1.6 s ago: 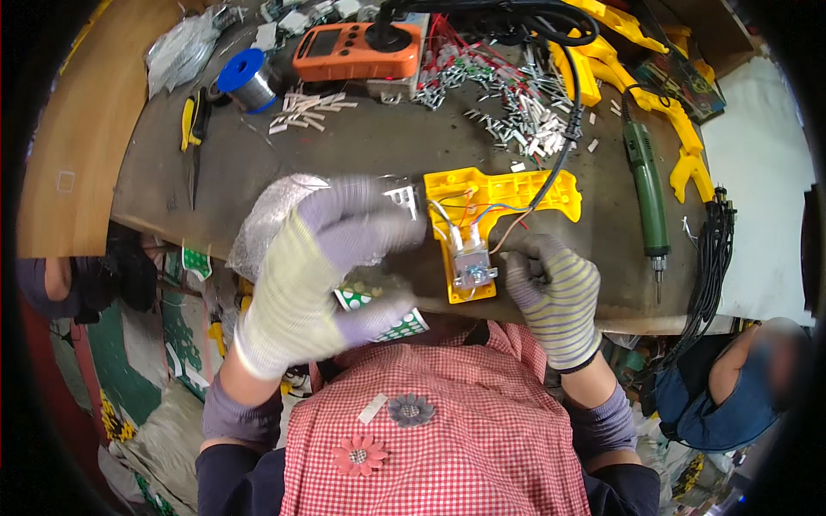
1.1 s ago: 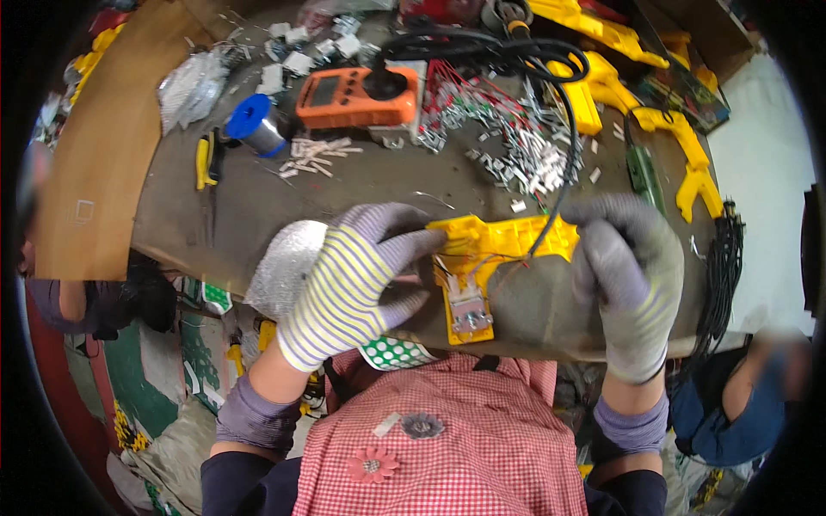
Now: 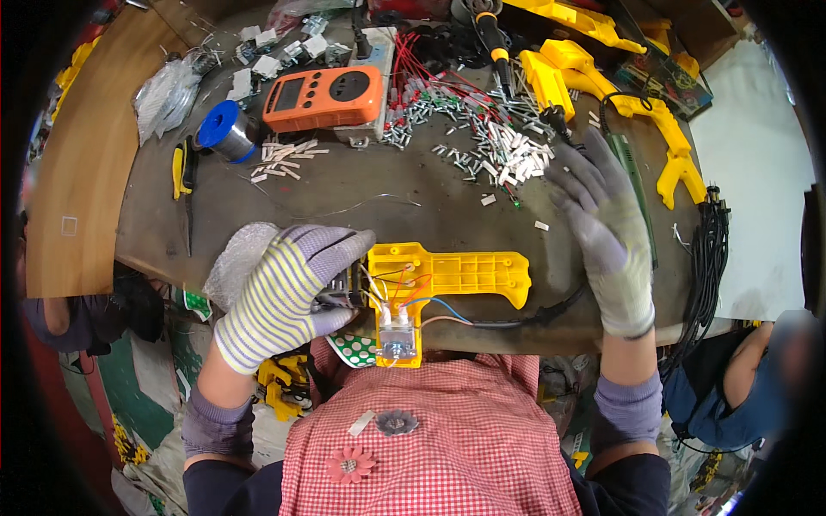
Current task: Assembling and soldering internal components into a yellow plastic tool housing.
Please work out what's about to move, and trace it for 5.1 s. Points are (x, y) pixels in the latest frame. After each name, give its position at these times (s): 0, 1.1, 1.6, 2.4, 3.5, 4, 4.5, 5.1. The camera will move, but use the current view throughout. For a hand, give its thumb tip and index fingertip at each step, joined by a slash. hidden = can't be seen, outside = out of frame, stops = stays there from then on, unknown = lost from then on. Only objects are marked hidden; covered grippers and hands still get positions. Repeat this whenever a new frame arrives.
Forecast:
yellow tool housing with bubble-wrapped heating plate: (398, 273) (423, 269) (425, 268) (403, 272) (389, 277) stops
black power cord with plug: (568, 294) (593, 183) (590, 188) stops
left hand: (345, 314)/(363, 240) (406, 309)/(420, 279) (410, 302)/(423, 268) (382, 259)/(398, 233) (367, 353)/(369, 336) (377, 363)/(381, 345) (377, 371)/(392, 353) (353, 373)/(369, 349)
right hand: (585, 203)/(588, 139) (544, 290)/(533, 274) (467, 274)/(462, 251) (444, 258)/(460, 224) (408, 351)/(388, 324) (411, 364)/(408, 332) (409, 353)/(411, 322) (404, 357)/(400, 334)

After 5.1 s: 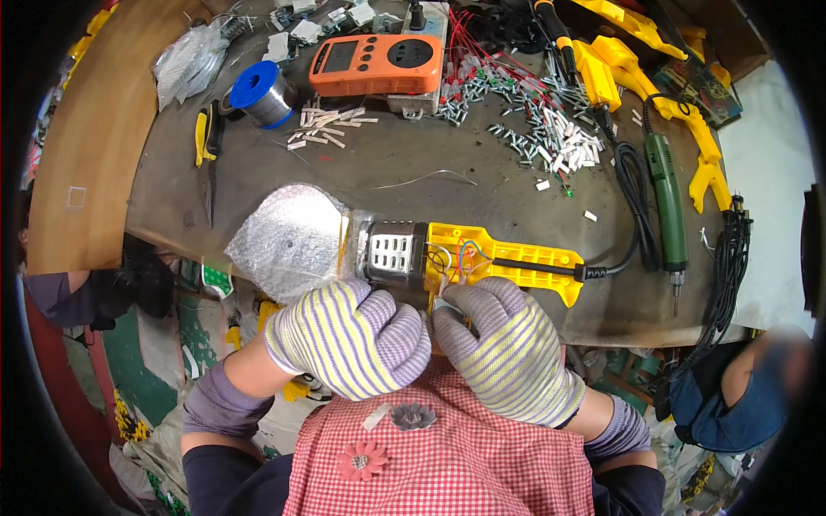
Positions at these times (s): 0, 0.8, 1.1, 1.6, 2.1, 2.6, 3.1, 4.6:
yellow tool housing with bubble-wrapped heating plate: (445, 254) (453, 247) (443, 253) (433, 259) (438, 261) (432, 264) (444, 260) (426, 274)
small metal thermostat switch: (445, 310) (457, 318) (461, 321) hidden hidden hidden (455, 317) hidden
left hand: (394, 360)/(414, 335) (446, 318)/(442, 306) (442, 371)/(439, 311) (443, 359)/(452, 307) (443, 360)/(453, 313) (439, 347)/(450, 307) (434, 335)/(441, 306) (408, 337)/(420, 316)
right hand: (451, 344)/(449, 320) (461, 320)/(471, 228) (470, 342)/(462, 246) (454, 255)/(461, 241) (459, 252)/(463, 235) (452, 261)/(447, 244) (667, 89)/(668, 78) (688, 44)/(686, 33)

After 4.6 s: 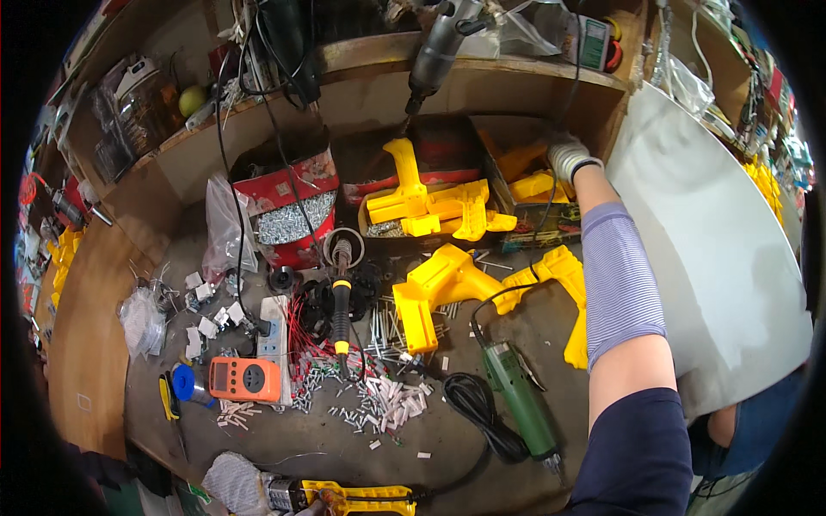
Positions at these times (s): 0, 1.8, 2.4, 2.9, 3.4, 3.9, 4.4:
yellow tool housing with bubble-wrapped heating plate: (323, 497) (324, 482) (330, 483) (328, 483) (317, 490) (296, 492) (292, 497)
yellow housing cover half: hidden (564, 308) (453, 491) outside outside (310, 512) outside
left hand: outside outside/(329, 513) outside/(335, 513) outside/(337, 512) outside/(319, 515) outside/(316, 507) outside/(315, 480)
right hand: (547, 155)/(544, 142) (604, 346)/(612, 312) (479, 484)/(453, 416) (356, 498)/(364, 453) outside/(352, 467) outside/(344, 456) outside/(349, 455)

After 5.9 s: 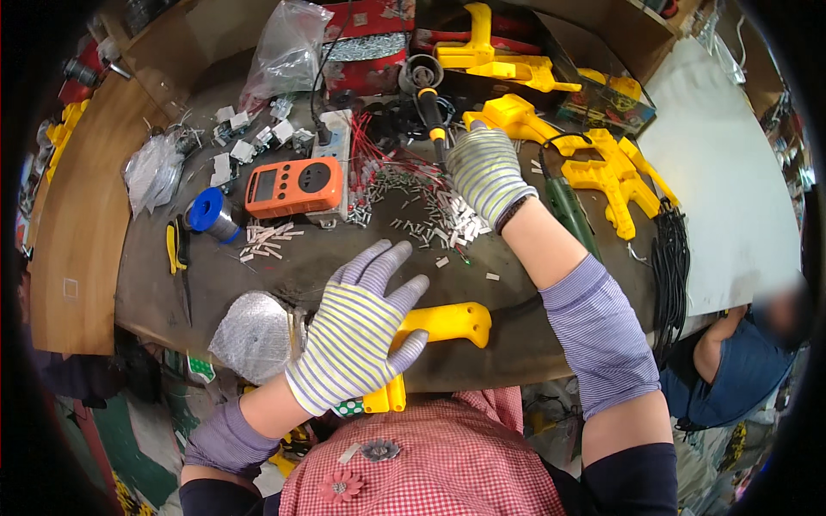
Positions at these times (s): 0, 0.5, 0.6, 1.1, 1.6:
yellow housing cover half: (410, 329) (388, 341) stops
long silver screw: hidden (492, 182) (487, 211) (414, 348) hidden
long silver screw: hidden hidden hidden (404, 296) (433, 311)
left hand: (412, 338)/(418, 281) (392, 292)/(401, 240) (427, 271)/(430, 217) (393, 317)/(405, 305) (410, 322)/(427, 302)
right hand: (454, 155)/(461, 152) (485, 195)/(489, 187) (479, 221)/(480, 210) (431, 357)/(438, 343) (422, 370)/(417, 354)

